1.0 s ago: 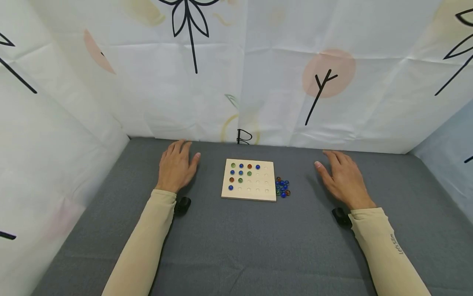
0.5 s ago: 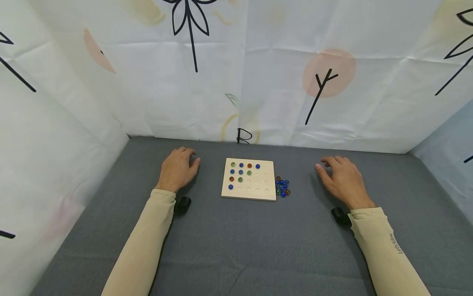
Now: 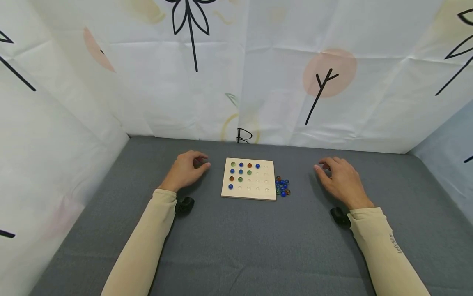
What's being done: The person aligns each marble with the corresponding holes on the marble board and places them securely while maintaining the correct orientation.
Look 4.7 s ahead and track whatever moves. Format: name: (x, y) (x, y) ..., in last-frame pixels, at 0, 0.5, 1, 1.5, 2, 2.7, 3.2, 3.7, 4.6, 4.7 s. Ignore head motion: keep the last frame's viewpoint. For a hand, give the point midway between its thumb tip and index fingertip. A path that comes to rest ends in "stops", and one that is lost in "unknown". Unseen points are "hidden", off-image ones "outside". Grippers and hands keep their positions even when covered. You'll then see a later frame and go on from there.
amber-red glass marble: (287, 192) (287, 192) (287, 192) (287, 192) (287, 192) (288, 192) (289, 188) (287, 184) (275, 182) (272, 182)
left hand: (207, 162) (220, 170) (225, 176) stops
right hand: (317, 166) (313, 167) (306, 169) (293, 182) (290, 192) (287, 194) (289, 191) (287, 188) (273, 186) (272, 186)

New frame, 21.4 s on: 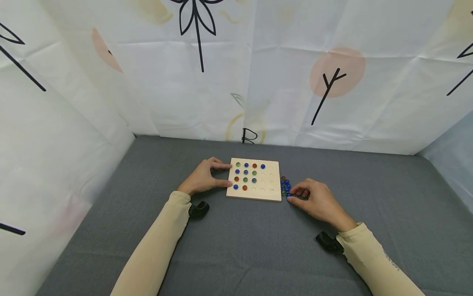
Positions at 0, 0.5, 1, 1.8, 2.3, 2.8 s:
dark blue glass marble: (289, 195) (289, 194) (291, 191) (280, 186) (264, 186) (255, 187)
right hand: (289, 198) (290, 198) (292, 195) (280, 189) (264, 189) (255, 190)

